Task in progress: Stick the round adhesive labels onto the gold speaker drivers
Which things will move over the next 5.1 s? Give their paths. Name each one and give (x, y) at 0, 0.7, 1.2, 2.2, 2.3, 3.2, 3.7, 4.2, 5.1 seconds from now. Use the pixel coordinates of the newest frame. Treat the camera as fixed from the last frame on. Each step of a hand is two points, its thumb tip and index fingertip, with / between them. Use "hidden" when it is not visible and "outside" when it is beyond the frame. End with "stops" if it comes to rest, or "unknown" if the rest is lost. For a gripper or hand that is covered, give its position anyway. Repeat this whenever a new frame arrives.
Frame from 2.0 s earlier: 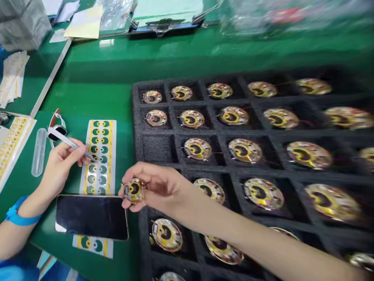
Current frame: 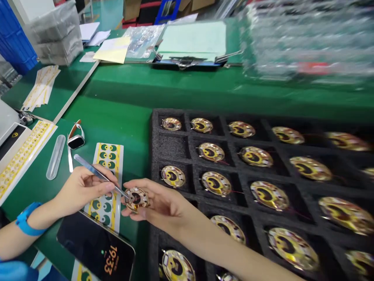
gold speaker driver: (137, 199) (138, 199) (145, 198) (122, 151) (122, 151) (141, 202) (145, 213) stops
metal tweezers: (100, 175) (106, 178) (96, 164) (88, 149) (89, 148) (94, 167) (107, 179) (108, 180) (105, 180)
round yellow adhesive label: hidden hidden hidden hidden hidden (132, 200) (142, 213) stops
left hand: (119, 187)/(116, 183) (123, 188)/(120, 187) (109, 170)/(106, 170) (101, 156)/(99, 156) (101, 156)/(99, 155) (106, 169)/(105, 172) (119, 187)/(121, 190) (123, 188)/(122, 188) (123, 191)/(123, 194)
right hand: (133, 205)/(123, 189) (131, 211)/(121, 192) (131, 200)/(131, 192) (115, 155)/(114, 151) (116, 154)/(114, 151) (133, 209)/(122, 187) (140, 223)/(120, 193) (140, 230)/(122, 194) (139, 228)/(123, 195)

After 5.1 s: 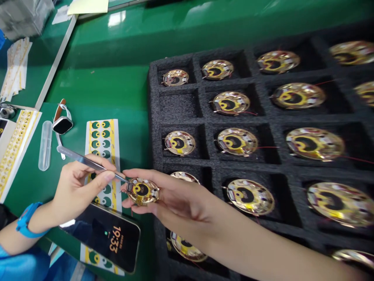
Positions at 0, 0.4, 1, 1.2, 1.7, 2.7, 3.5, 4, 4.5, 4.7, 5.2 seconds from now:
gold speaker driver: (144, 191) (143, 191) (143, 192) (143, 192) (143, 192) (144, 192) (149, 198) (145, 194) (173, 136) (169, 105) (169, 107)
gold speaker driver: (175, 77) (175, 77) (175, 77) (175, 77) (175, 77) (175, 77) (175, 77) (175, 77) (175, 77) (175, 77) (164, 70)
metal tweezers: (93, 165) (92, 168) (92, 167) (92, 167) (91, 167) (90, 172) (72, 188) (68, 139) (56, 136) (64, 138) (79, 147)
round yellow adhesive label: (141, 190) (140, 189) (140, 189) (140, 189) (140, 190) (141, 189) (143, 191) (144, 192) (170, 135) (169, 127) (167, 107)
left hand: (116, 173)/(116, 176) (115, 174)/(117, 177) (114, 174)/(115, 176) (113, 173)/(117, 177) (114, 175)/(116, 178) (115, 179)/(121, 182) (97, 187)/(102, 191) (86, 141)/(84, 141) (75, 136)/(73, 136) (80, 139)/(80, 142) (91, 151)/(95, 152)
right hand: (140, 207)/(119, 176) (139, 209)/(118, 176) (140, 205)/(119, 175) (142, 207)/(119, 176) (139, 207)/(118, 177) (138, 202)/(121, 182) (126, 196)/(127, 194) (136, 188)/(125, 183) (162, 138)/(151, 129) (154, 100)/(154, 96) (157, 68)/(159, 71)

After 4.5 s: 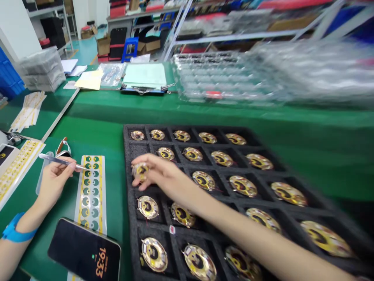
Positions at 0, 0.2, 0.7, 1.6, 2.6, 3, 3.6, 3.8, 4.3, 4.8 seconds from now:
gold speaker driver: (141, 171) (141, 151) stops
gold speaker driver: (137, 135) (137, 135) (136, 133) (118, 200) (120, 200) (109, 162) (105, 155) (107, 153) (117, 187) (121, 195)
metal tweezers: (64, 162) (69, 164) (79, 173) (89, 189) (88, 181) (73, 159) (76, 158) (74, 158) (82, 172) (93, 183)
round yellow adhesive label: (141, 171) (141, 165) (142, 152) stops
round yellow adhesive label: hidden hidden hidden hidden hidden hidden hidden hidden (109, 186) (121, 199)
left hand: (79, 164)/(76, 164) (82, 167)/(80, 169) (89, 177)/(91, 179) (104, 197)/(106, 195) (100, 186)/(98, 186) (87, 161)/(84, 160) (90, 162)/(88, 161) (87, 160)/(86, 160) (89, 169)/(89, 173) (105, 185)/(105, 189)
right hand: (137, 172)/(130, 166) (132, 146)/(132, 144) (133, 129)/(134, 130) (117, 208)/(108, 196) (112, 208)/(112, 199) (105, 166)/(103, 160) (102, 159)/(99, 154) (104, 157)/(101, 151) (118, 197)/(106, 178) (120, 211)/(111, 185)

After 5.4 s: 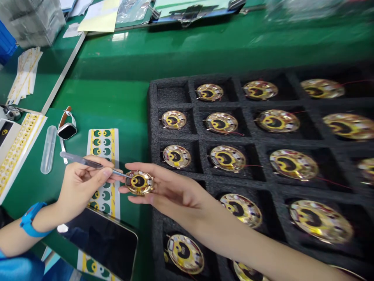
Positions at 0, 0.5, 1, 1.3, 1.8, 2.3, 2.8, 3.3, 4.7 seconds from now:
gold speaker driver: (140, 182) (141, 181) (142, 181) (141, 180) (142, 180) (145, 183) (149, 191) (144, 184) (154, 88)
metal tweezers: (95, 165) (97, 168) (96, 168) (94, 169) (93, 174) (89, 197) (84, 163) (85, 154) (81, 153)
round yellow adhesive label: (138, 181) (140, 182) (140, 180) (139, 179) (140, 178) (145, 182) (149, 187) (144, 184) hidden
left hand: (114, 169)/(114, 169) (112, 171)/(114, 171) (113, 170)/(113, 170) (113, 171)/(115, 171) (114, 174)/(118, 177) (118, 190)/(135, 193) (99, 165)/(99, 161) (99, 156)/(99, 156) (100, 155)/(103, 154)
right hand: (142, 191)/(126, 169) (142, 189)/(126, 166) (142, 191)/(128, 167) (139, 190)/(124, 166) (136, 191)/(125, 167) (131, 185)/(129, 177) (133, 187)/(138, 183) (141, 179)/(133, 175) (229, 34)/(224, 29)

